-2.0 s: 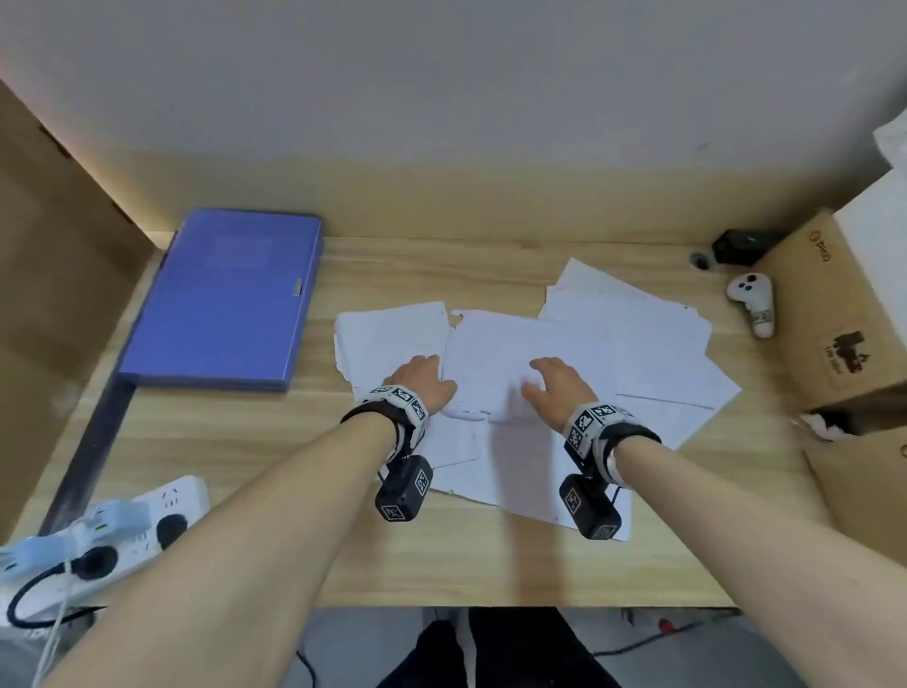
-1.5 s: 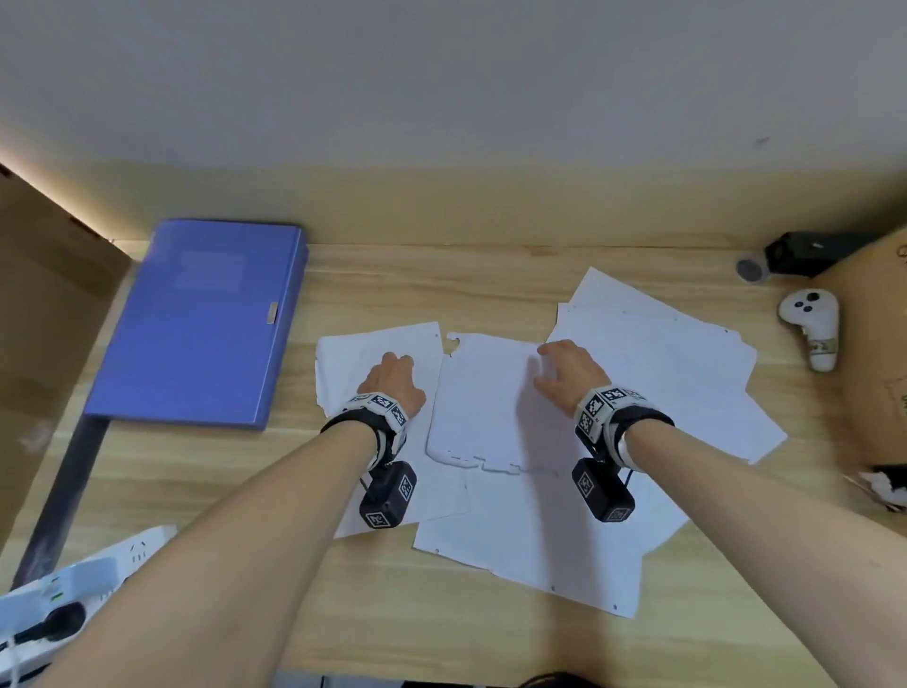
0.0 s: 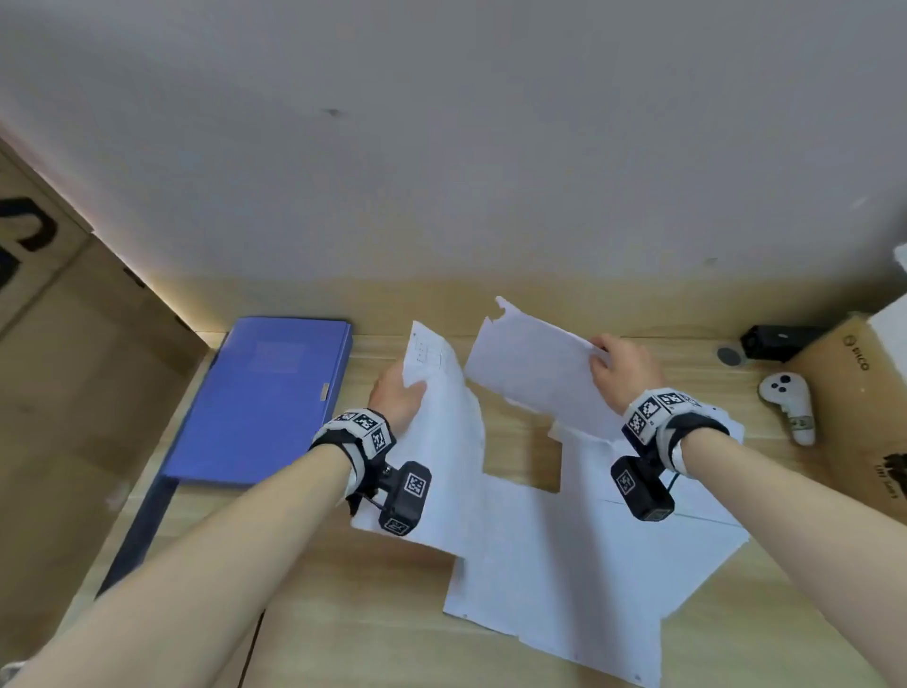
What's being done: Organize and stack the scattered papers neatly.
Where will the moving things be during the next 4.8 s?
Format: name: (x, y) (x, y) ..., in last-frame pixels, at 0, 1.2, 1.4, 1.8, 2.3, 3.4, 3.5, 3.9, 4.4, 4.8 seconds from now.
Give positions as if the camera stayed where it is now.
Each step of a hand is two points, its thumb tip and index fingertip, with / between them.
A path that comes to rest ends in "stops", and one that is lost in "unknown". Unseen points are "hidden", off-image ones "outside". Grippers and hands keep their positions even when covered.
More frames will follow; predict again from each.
torn printed text sheet: (539, 365) (443, 465) (444, 479) (426, 471) (410, 445) stops
worn white paper sheet: (432, 447) (370, 478) (372, 471) (366, 455) (376, 525) stops
white sheets with printed table: (666, 489) (666, 489) (666, 489) (666, 489) (639, 452) (635, 447) (633, 452) (644, 487) (660, 493) (607, 495)
white sheet with cartoon cat: (553, 575) (553, 575) (553, 575) (553, 575) (553, 575) (607, 561) (609, 563) (573, 521) (583, 336) (499, 344)
left hand: (420, 384)/(428, 371) (380, 493)/(374, 468) (412, 515)/(408, 472) (392, 483)/(388, 461) (532, 520)/(538, 483) (585, 503)/(582, 477) (586, 503)/(581, 482) (557, 456)/(563, 446) (547, 298)/(541, 295) (493, 388)/(504, 391)
right hand: (599, 358)/(586, 353) (412, 475)/(409, 480) (481, 467)/(475, 469) (566, 484)/(561, 480) (617, 425)/(618, 394) (660, 405)/(669, 388) (661, 412)/(669, 399) (679, 442)/(683, 440) (692, 462)/(697, 465) (661, 470)/(669, 464)

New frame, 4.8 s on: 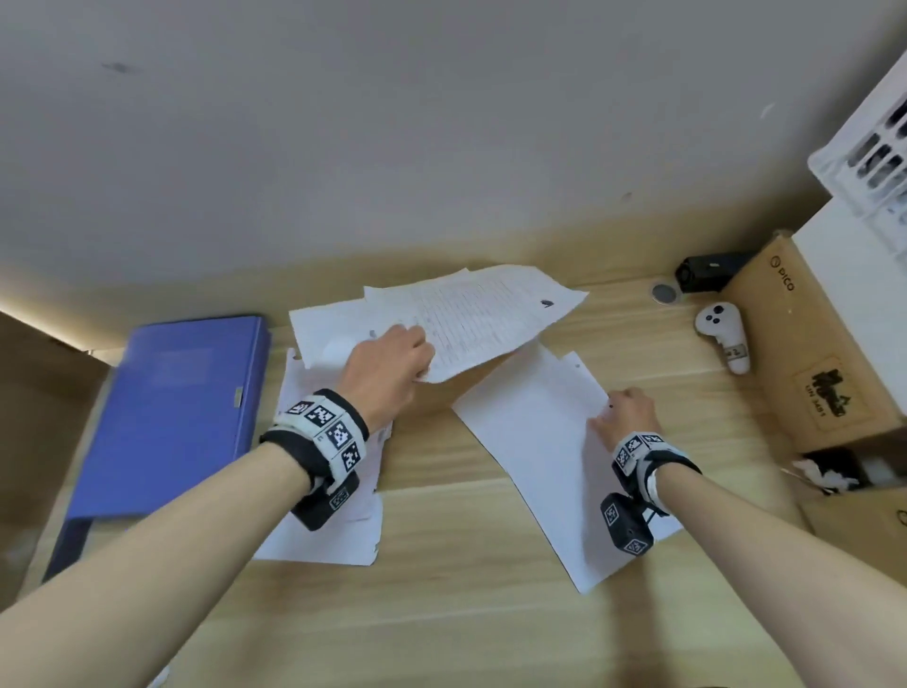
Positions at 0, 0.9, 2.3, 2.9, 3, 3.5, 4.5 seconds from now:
white sheets with printed table: (553, 454) (581, 366) (507, 470) (548, 487) (539, 497) (536, 510) (568, 473)
white sheet with cartoon cat: (390, 323) (401, 460) (389, 496) (397, 484) (393, 482) (393, 476) (468, 504)
left hand: (402, 370)/(413, 372) (411, 509)/(427, 508) (453, 529)/(431, 502) (445, 518)/(437, 492) (437, 518)/(436, 493) (413, 486)/(407, 473) (435, 474)/(464, 452)
right hand: (600, 423)/(609, 414) (605, 359)/(604, 350) (522, 438)/(535, 403) (577, 430)/(571, 429) (563, 447)/(560, 437) (556, 470)/(555, 445) (592, 418)/(596, 407)

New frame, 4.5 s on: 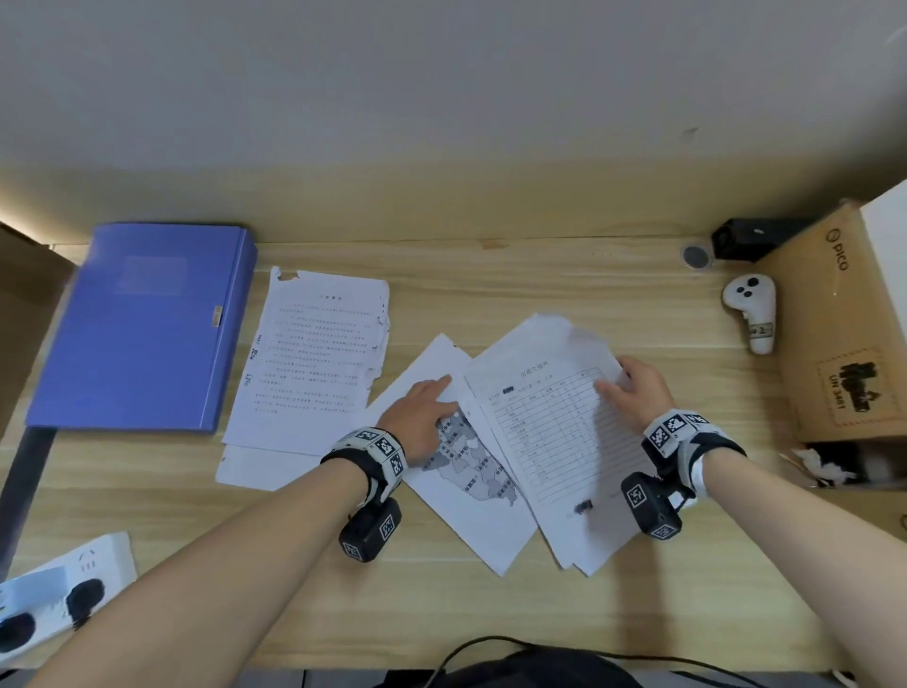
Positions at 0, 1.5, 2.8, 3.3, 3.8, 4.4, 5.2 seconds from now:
torn printed text sheet: (312, 363) (312, 363) (312, 363) (312, 363) (312, 363) (355, 369) (350, 405)
worn white paper sheet: (265, 470) (265, 470) (265, 470) (265, 470) (265, 470) (262, 473) (254, 404)
white sheets with printed table: (564, 437) (571, 405) (510, 390) (520, 394) (528, 382) stops
white sheet with cartoon cat: (456, 457) (461, 420) hidden hidden hidden hidden hidden
left hand: (424, 422)/(458, 402) (442, 428)/(429, 423) (472, 387)/(464, 368) (422, 367)/(422, 338) (265, 396)/(263, 367) (261, 426)/(282, 404) (268, 426)/(270, 413)
right hand: (598, 382)/(604, 372) (635, 366)/(638, 356) (563, 377)/(568, 352) (570, 379)/(589, 348) (368, 347)/(389, 345) (393, 377)/(399, 393) (393, 420)/(409, 434)

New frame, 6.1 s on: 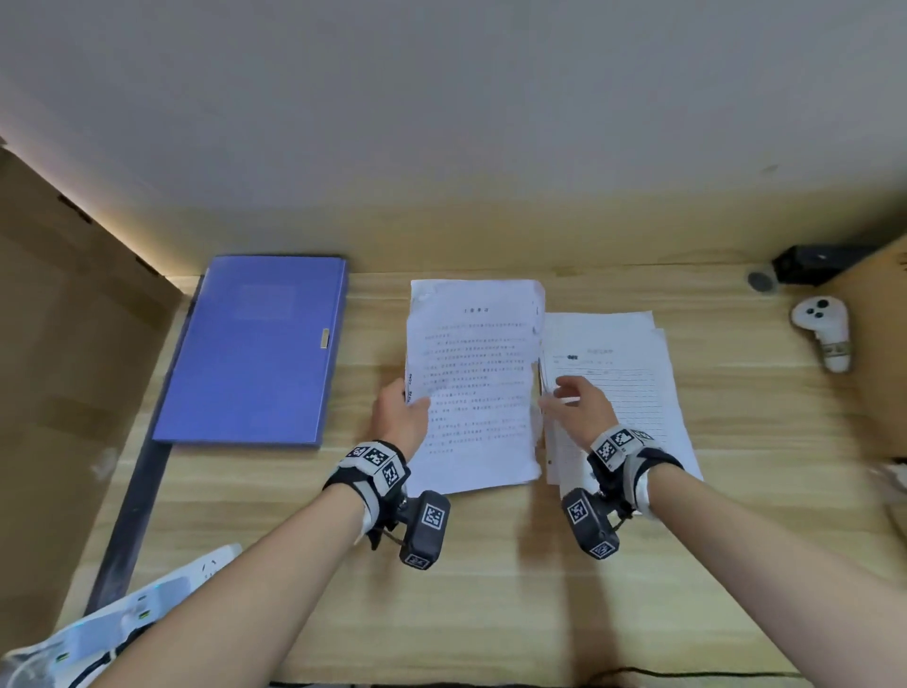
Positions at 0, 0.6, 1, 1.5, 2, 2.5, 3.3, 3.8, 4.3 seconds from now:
torn printed text sheet: (475, 383) (616, 404) (614, 409) (613, 410) (635, 298) (639, 368) (635, 388) (604, 394) (596, 401)
left hand: (423, 398)/(429, 385) (564, 426)/(556, 405) (551, 415)/(537, 403) (576, 415)/(578, 401) (590, 320)/(586, 303) (610, 367)/(590, 340) (601, 368)/(593, 351) (563, 399)/(556, 390) (550, 403)/(542, 393)
right hand: (541, 396)/(556, 381) (670, 415)/(668, 416) (679, 401)/(688, 391) (656, 404)/(657, 401) (690, 315)/(695, 297) (690, 362)/(695, 335) (676, 372)/(684, 352) (640, 369)/(642, 361) (652, 391)/(655, 378)

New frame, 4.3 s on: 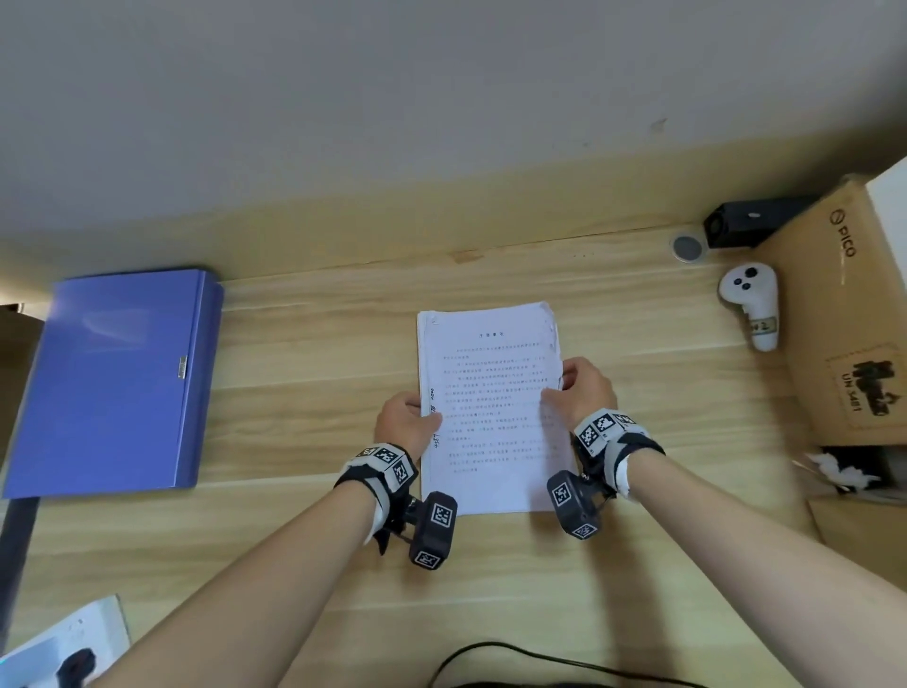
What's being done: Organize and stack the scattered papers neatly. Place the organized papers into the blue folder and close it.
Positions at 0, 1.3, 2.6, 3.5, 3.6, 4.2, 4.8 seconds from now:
blue box folder: (116, 380) (127, 380) (326, 423) (333, 419) (333, 419) (323, 431) (296, 435)
left hand: (437, 416)/(429, 404) (58, 421)/(33, 398) (274, 470)/(240, 435) (414, 444)/(379, 464) (415, 440)/(378, 459) (362, 436)/(322, 449) (83, 424)/(49, 342)
right hand: (549, 393)/(554, 376) (198, 404)/(225, 379) (397, 486)/(380, 452) (473, 442)/(460, 433) (473, 440)/(460, 433) (420, 425)/(405, 417) (343, 450)/(354, 426)

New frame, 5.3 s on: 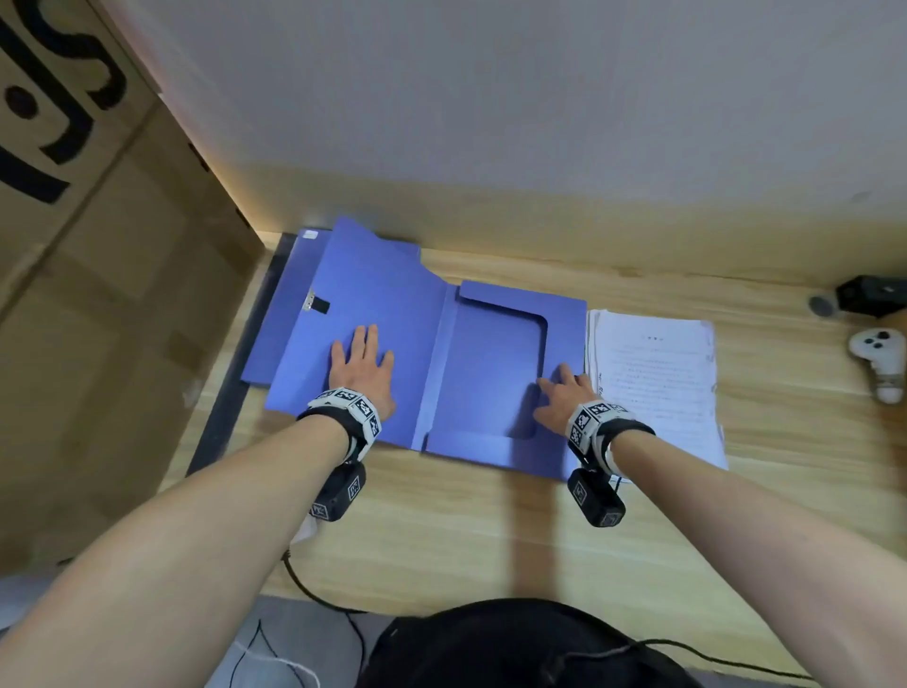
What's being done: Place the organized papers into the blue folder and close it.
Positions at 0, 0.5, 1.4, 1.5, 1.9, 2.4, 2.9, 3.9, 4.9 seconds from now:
torn printed text sheet: (656, 386) (656, 386) (656, 399) (662, 392) (646, 350) (509, 353) (407, 344) (465, 358) (506, 371)
left hand: (386, 395)/(386, 346) (467, 382)/(463, 360) (628, 398)/(612, 396) (631, 393)/(609, 386) (620, 354)/(612, 351) (482, 380)/(475, 372) (372, 349)/(363, 349) (423, 378)/(418, 378) (476, 373)/(479, 365)
right hand: (543, 413)/(540, 387) (597, 385)/(595, 373) (697, 412)/(694, 408) (705, 411)/(702, 406) (692, 364)/(686, 355) (536, 359)/(543, 351) (539, 390)/(556, 355) (540, 385)/(553, 350) (552, 381)/(576, 352)

